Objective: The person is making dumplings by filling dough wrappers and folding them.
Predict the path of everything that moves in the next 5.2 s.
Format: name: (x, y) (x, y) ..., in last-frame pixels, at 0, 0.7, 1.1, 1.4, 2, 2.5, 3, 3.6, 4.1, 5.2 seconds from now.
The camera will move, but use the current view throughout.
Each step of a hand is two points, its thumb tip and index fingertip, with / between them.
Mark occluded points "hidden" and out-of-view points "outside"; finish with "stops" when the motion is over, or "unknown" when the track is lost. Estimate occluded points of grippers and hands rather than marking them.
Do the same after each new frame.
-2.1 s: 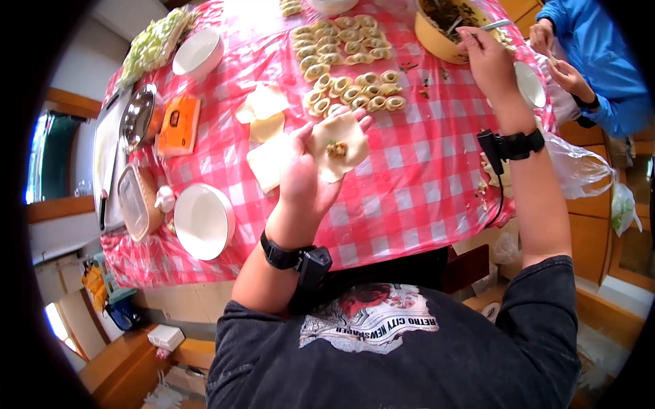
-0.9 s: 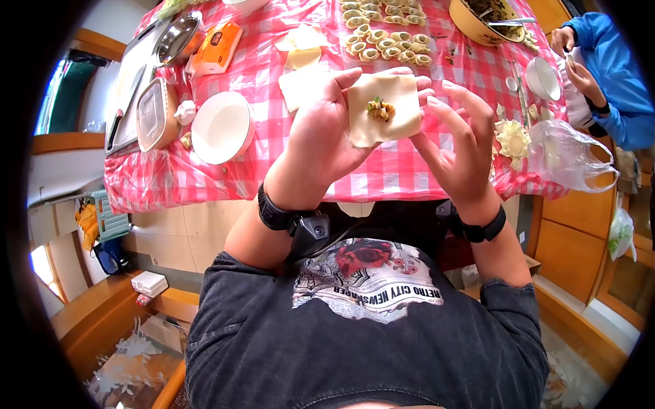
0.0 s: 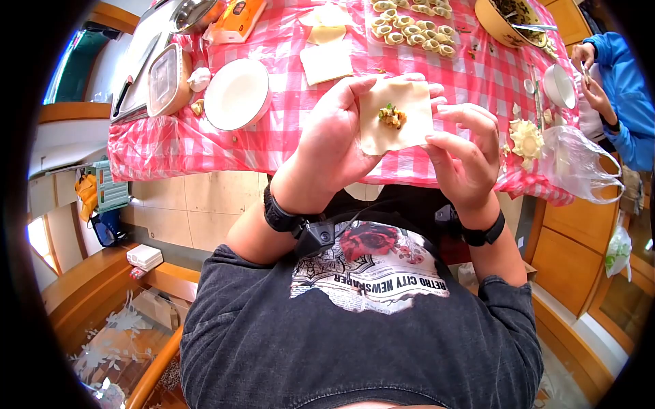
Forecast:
square dumpling wrapper with filling: (394, 116) (394, 113) (393, 108) (393, 107) (396, 106) (430, 88) (426, 96) (426, 101) (418, 103) (419, 106)
left hand: (370, 71)/(423, 77) (369, 88)/(410, 72) (367, 83)/(412, 73) (368, 83)/(412, 73) (368, 81)/(409, 70) (357, 80)/(392, 77) (394, 87)/(395, 73) (403, 101)/(396, 91) (396, 99)/(388, 89) (405, 102)/(405, 97)
right hand: (423, 138)/(433, 129) (420, 111)/(431, 102) (421, 93)/(431, 86) (421, 87)/(432, 82) (424, 88)/(426, 82) (463, 80)/(457, 79) (463, 87)/(454, 85) (461, 91)/(453, 88) (453, 93)/(446, 91) (452, 92)/(443, 92)

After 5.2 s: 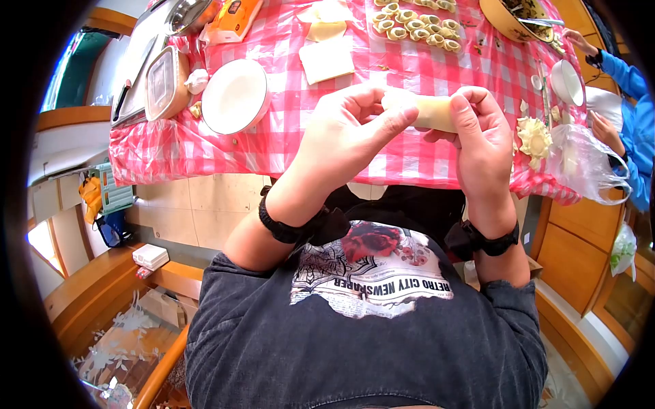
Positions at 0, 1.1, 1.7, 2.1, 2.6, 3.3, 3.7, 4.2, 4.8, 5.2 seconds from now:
square dumpling wrapper with filling: (424, 110) (410, 115) (407, 109) (407, 103) (399, 71) (413, 15) (404, 27) (403, 34) (405, 26) (405, 26)
left hand: (408, 107)/(409, 100) (409, 110)/(406, 107) (398, 100)/(398, 99) (389, 94)/(393, 88) (387, 64)/(396, 63) (397, 0)/(402, 10) (397, 17)/(398, 22) (395, 28)/(393, 30) (388, 15)/(392, 21) (390, 17)/(395, 21)
right hand: (458, 95)/(449, 94) (426, 106)/(417, 104) (426, 107)/(413, 104) (428, 103)/(414, 98) (434, 71)/(417, 67) (433, 5)/(417, 7) (414, 23)/(404, 24) (414, 31)/(407, 30) (426, 25)/(412, 26) (430, 24)/(414, 25)

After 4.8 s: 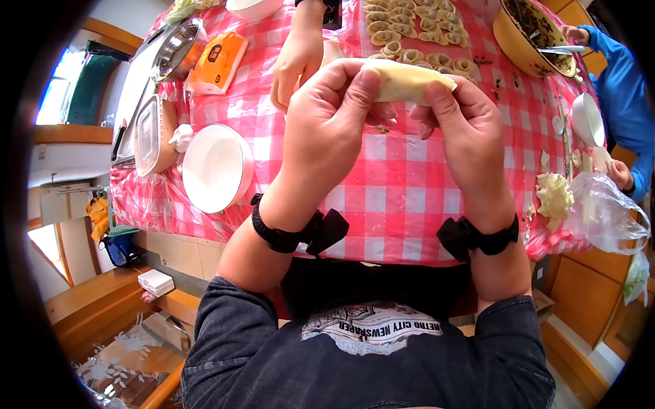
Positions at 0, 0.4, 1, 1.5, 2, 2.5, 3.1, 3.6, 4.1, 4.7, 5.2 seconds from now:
left hand: (377, 70)/(386, 74) (380, 73)/(390, 74) (382, 76)/(397, 81) (398, 93)/(397, 89) (395, 90)/(398, 86) (374, 74)/(389, 84) (379, 76)/(396, 78) (382, 78)/(394, 86) (384, 79)/(400, 85) (403, 92)/(409, 89) (414, 105)/(412, 93)
right hand: (432, 80)/(413, 79) (439, 80)/(417, 79) (434, 84)/(416, 82) (422, 94)/(416, 87) (421, 93)/(412, 89) (431, 85)/(418, 81) (426, 89)/(412, 86) (436, 83)/(416, 79) (437, 86)/(420, 77) (428, 90)/(412, 89) (436, 86)/(421, 84)

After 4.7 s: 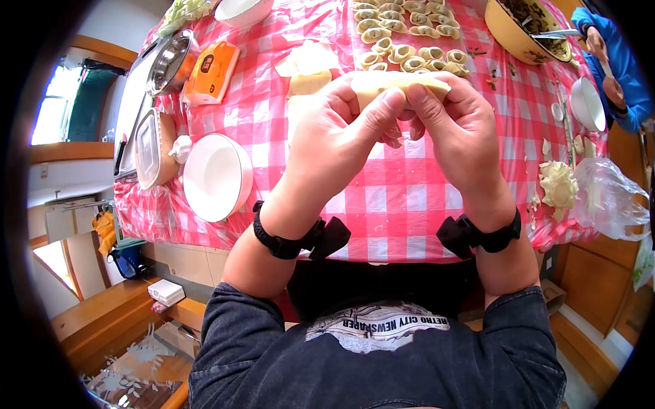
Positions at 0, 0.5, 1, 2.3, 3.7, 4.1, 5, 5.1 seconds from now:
square dumpling wrapper with filling: (399, 87) (397, 85) (394, 89) (401, 91) (424, 85) (407, 84) stops
left hand: (393, 90)/(400, 86) (405, 102)/(404, 90) (405, 105)/(405, 96) (380, 83)/(392, 84) (395, 110)/(400, 72) (365, 90)/(373, 66) (362, 84)/(367, 75) (361, 83)/(365, 74)
right hand: (418, 85)/(402, 86) (426, 81)/(411, 80) (427, 85)/(411, 82) (424, 81)/(408, 82) (476, 68)/(425, 59) (434, 110)/(438, 71) (435, 97)/(440, 83) (434, 95)/(440, 82)

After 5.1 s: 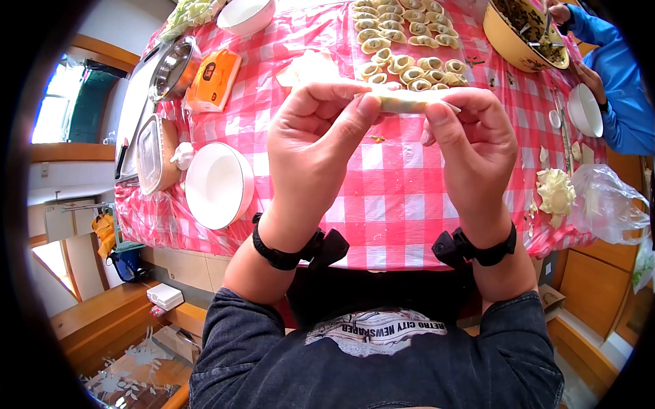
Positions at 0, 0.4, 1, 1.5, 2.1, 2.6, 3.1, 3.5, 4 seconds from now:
square dumpling wrapper with filling: (402, 102) (402, 100) (424, 134) (418, 135) (415, 132) (413, 127) (412, 126) (407, 123) (399, 110)
left hand: (361, 98)/(364, 89) (360, 92)/(360, 63) (404, 158)/(425, 115) (404, 161)/(415, 132) (406, 158)/(410, 129) (398, 140)/(407, 124) (399, 139)/(405, 129) (395, 132)/(400, 121) (379, 116)/(392, 103)
right hand: (431, 110)/(437, 96) (447, 93)/(445, 83) (449, 90)/(433, 84) (436, 100)/(418, 98) (428, 109)/(429, 96) (429, 119)/(434, 102) (419, 125)/(424, 110) (409, 133)/(406, 118) (412, 126)/(394, 102)

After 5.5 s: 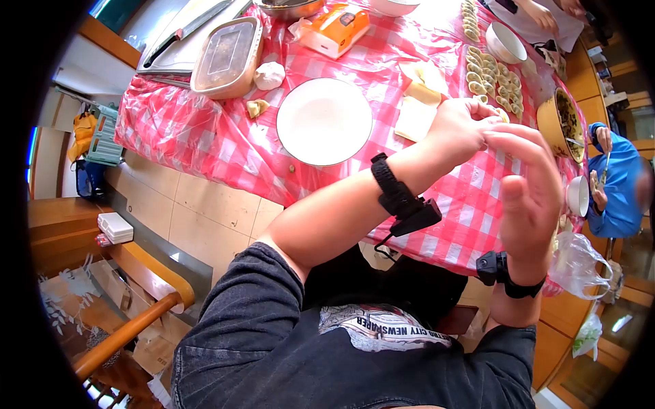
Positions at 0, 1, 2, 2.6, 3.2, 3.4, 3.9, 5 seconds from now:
square dumpling wrapper with filling: (498, 117) (491, 120) (509, 130) (511, 126) stops
left hand: (499, 117)/(499, 118) (505, 121)/(500, 119) (505, 122)/(502, 123) (505, 125)/(508, 116) (512, 134)/(512, 114) stops
right hand: (498, 170)/(497, 136) (323, 145)/(338, 126) (534, 148)/(522, 135) (529, 152)/(520, 129) (522, 155)/(520, 126) (522, 156)/(520, 127) unknown

